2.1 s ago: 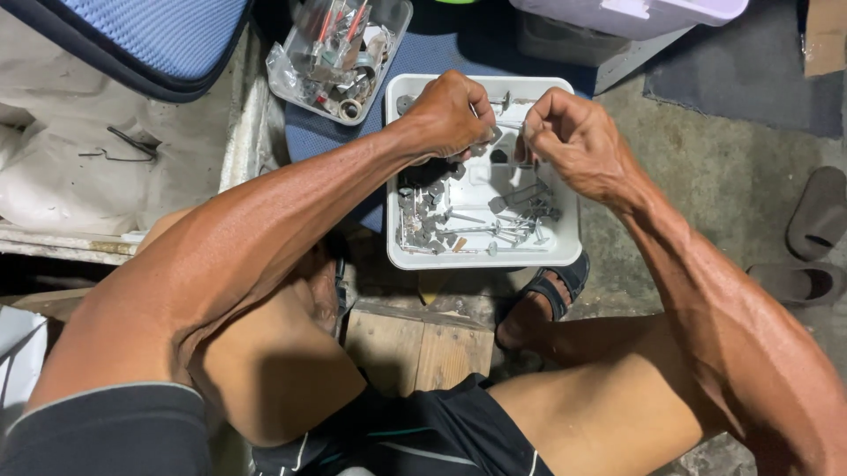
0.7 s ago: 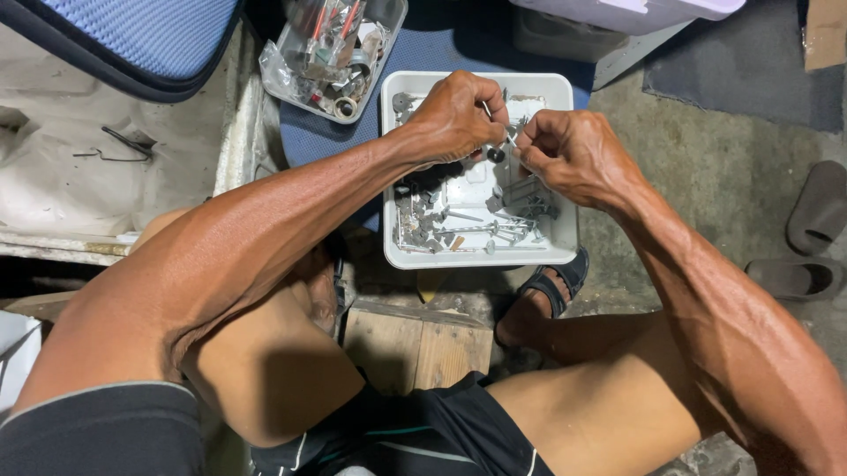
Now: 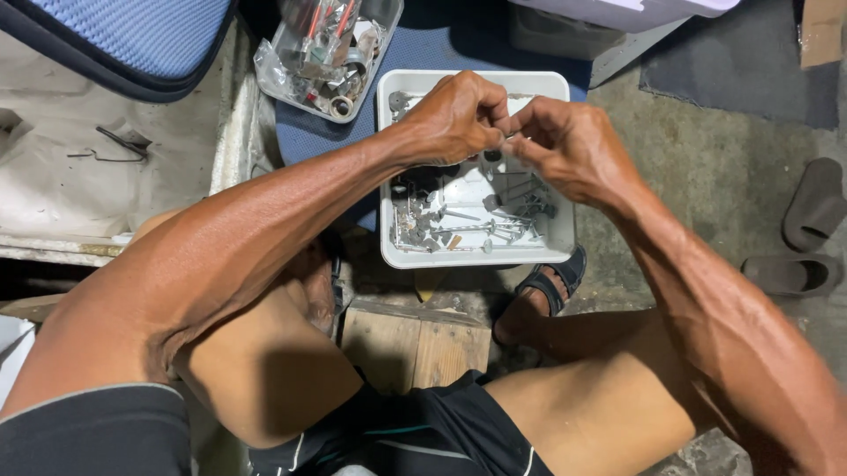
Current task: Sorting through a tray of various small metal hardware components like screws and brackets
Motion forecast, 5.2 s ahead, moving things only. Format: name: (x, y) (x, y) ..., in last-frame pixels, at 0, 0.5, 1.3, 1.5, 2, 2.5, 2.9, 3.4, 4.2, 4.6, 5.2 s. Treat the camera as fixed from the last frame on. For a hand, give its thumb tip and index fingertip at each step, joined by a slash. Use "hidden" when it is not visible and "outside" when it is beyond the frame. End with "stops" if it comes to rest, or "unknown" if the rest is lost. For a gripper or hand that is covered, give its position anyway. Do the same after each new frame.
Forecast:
roofing nail: hidden hidden (537, 155) (538, 159) (530, 147) (483, 140) (483, 140) hidden hidden hidden hidden
roofing nail: hidden hidden hidden hidden hidden hidden hidden (518, 155) (517, 133) (503, 137) hidden
left hand: (506, 145)/(498, 139) (477, 146)/(501, 139) (512, 146)/(504, 149) (521, 140)/(515, 146) (521, 123)/(515, 133) (448, 169)/(450, 159) (451, 163)/(447, 163) (486, 144)/(487, 142) (511, 119)/(509, 132) (508, 132)/(496, 133) (412, 120)/(429, 141)
right hand: (508, 144)/(514, 143) (497, 180)/(491, 166) (547, 167)/(547, 165) (548, 169)/(547, 168) (536, 153)/(543, 158) (557, 204)/(551, 199) (551, 189)/(540, 185) (536, 163)/(546, 177) (510, 150)/(526, 144) (507, 165)/(508, 169) (535, 171)/(533, 172)

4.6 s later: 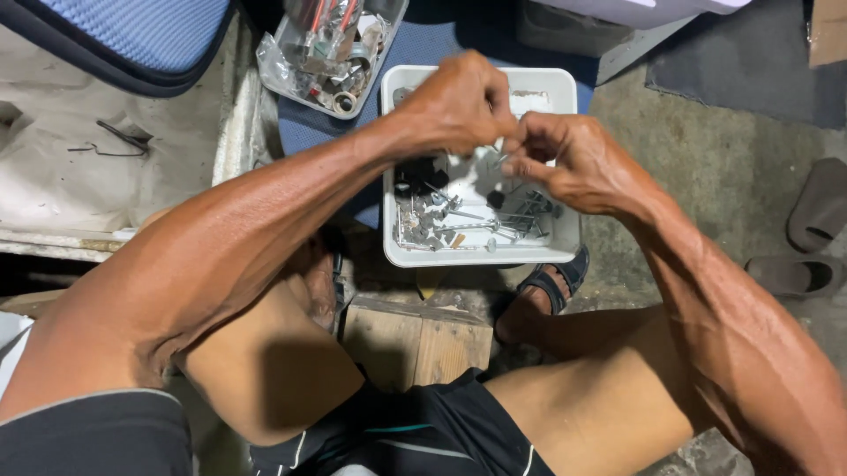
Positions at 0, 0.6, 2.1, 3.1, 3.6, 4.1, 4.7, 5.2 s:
roofing nail: hidden hidden hidden hidden hidden (494, 155) (505, 135) (494, 134)
left hand: (512, 130)/(500, 132) (414, 117)/(431, 139) (441, 145)/(438, 141) (446, 160)/(444, 138) (433, 147)/(440, 139) (475, 140)/(477, 141) (486, 133)/(487, 137) (495, 141)/(488, 139)
right hand: (511, 164)/(511, 167) (538, 170)/(536, 171) (520, 178)/(518, 177) (515, 181)/(513, 177) (510, 183)/(509, 180) (512, 167)/(512, 172) (510, 139)/(508, 154) (497, 137)/(511, 141)

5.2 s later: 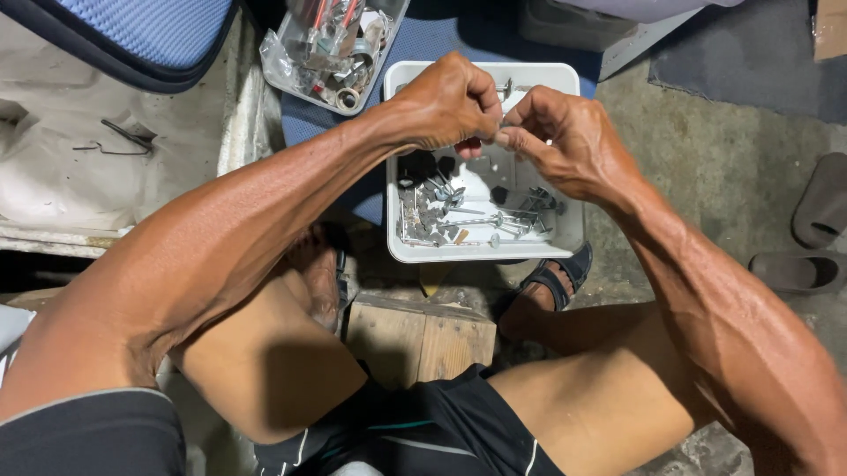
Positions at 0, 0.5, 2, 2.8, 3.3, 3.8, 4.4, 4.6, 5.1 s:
roofing nail: hidden hidden (519, 156) (504, 147) hidden hidden hidden hidden hidden
roofing nail: hidden hidden hidden hidden hidden (509, 142) (495, 148) (498, 145) (503, 125)
left hand: (500, 137)/(494, 134) (441, 168)/(443, 164) (506, 149)/(505, 147) (505, 159)/(494, 153) (426, 134)/(424, 123) (453, 122)/(454, 123) (485, 137)/(480, 137) (499, 132)/(493, 140) (503, 116)/(505, 121)
right hand: (502, 133)/(516, 136) (547, 216)/(529, 202) (531, 167)/(532, 178) (503, 164)/(511, 160) (510, 166)/(494, 156) (528, 152)/(522, 151) (519, 166)/(511, 169) (512, 151)/(510, 160) (495, 158)/(522, 135)

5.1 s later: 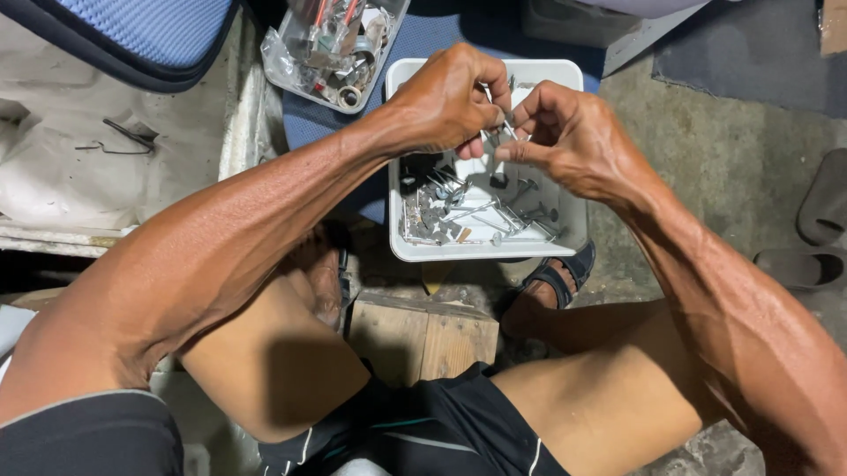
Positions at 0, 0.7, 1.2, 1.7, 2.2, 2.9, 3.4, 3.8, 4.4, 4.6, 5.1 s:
roofing nail: hidden hidden (536, 164) (535, 141) (477, 91) hidden hidden hidden hidden hidden hidden
roofing nail: hidden hidden hidden hidden hidden hidden hidden (502, 153) (513, 136) (513, 120) hidden
gray rubber washer: (498, 181) (502, 159) (505, 145) (513, 141) hidden hidden hidden hidden hidden hidden hidden
left hand: (504, 113)/(506, 119) (492, 184)/(496, 181) (509, 146)/(507, 149) (516, 138)/(511, 141) (481, 107)/(486, 113) (425, 154)/(429, 137) (425, 139)/(436, 147) (475, 142)/(488, 142) (491, 112)/(500, 124) (502, 116)/(506, 121) (437, 87)/(459, 98)
right hand: (496, 156)/(523, 133) (553, 198)/(542, 187) (552, 169)/(554, 155) (543, 153)/(548, 143) (513, 169)/(523, 151) (543, 181)/(536, 181) (524, 185)/(524, 181) (521, 169)/(525, 182) (517, 147)/(523, 137) (509, 120)/(516, 99) (500, 157)/(492, 141)

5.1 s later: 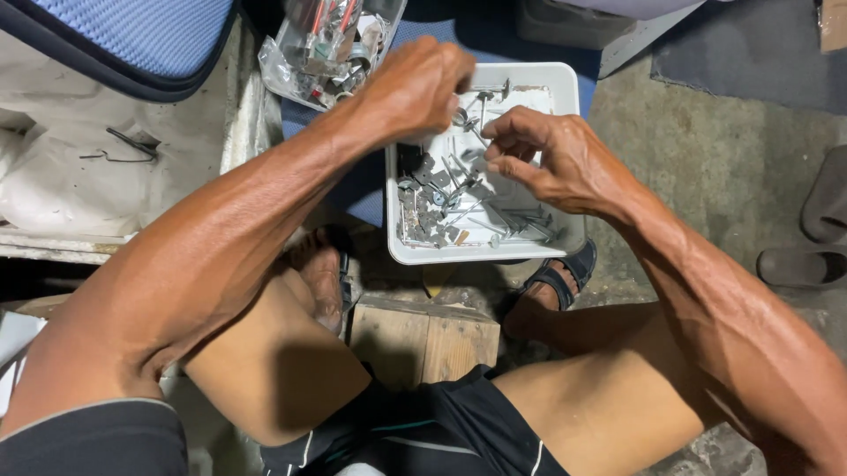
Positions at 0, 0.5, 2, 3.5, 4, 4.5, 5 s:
roofing nail: hidden hidden hidden hidden (499, 145) (506, 132) (513, 122)
left hand: (433, 91)/(455, 102) (408, 99)/(414, 119) (495, 110)/(501, 119) (467, 114)/(459, 117) (480, 120)/(473, 121) (495, 114)/(493, 114) (502, 104)/(495, 106)
right hand: (496, 159)/(488, 143) (540, 209)/(532, 220) (508, 121)/(522, 121) (512, 178)/(502, 172) (514, 156)/(508, 145) (517, 148)/(514, 133) (521, 137)/(520, 110)

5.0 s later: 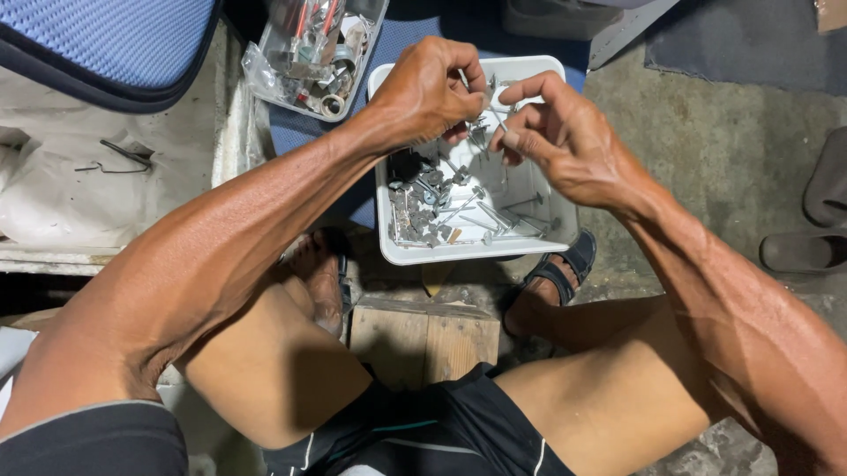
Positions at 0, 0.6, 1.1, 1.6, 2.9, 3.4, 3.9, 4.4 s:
roofing nail: (498, 119) (480, 94) hidden hidden hidden hidden hidden hidden
left hand: (486, 101)/(479, 104) (473, 97)/(479, 99) (453, 97)/(448, 100) (474, 110)/(482, 117) (443, 86)/(439, 102) (454, 175)/(456, 174) (426, 154)/(431, 157) (438, 160)/(439, 165)
right hand: (506, 134)/(503, 107) (514, 124)/(510, 96) (531, 182)/(532, 178) (513, 143)/(511, 149) (461, 180)/(459, 153) (514, 230)/(500, 221) (520, 208)/(517, 215) (511, 211)/(510, 211)

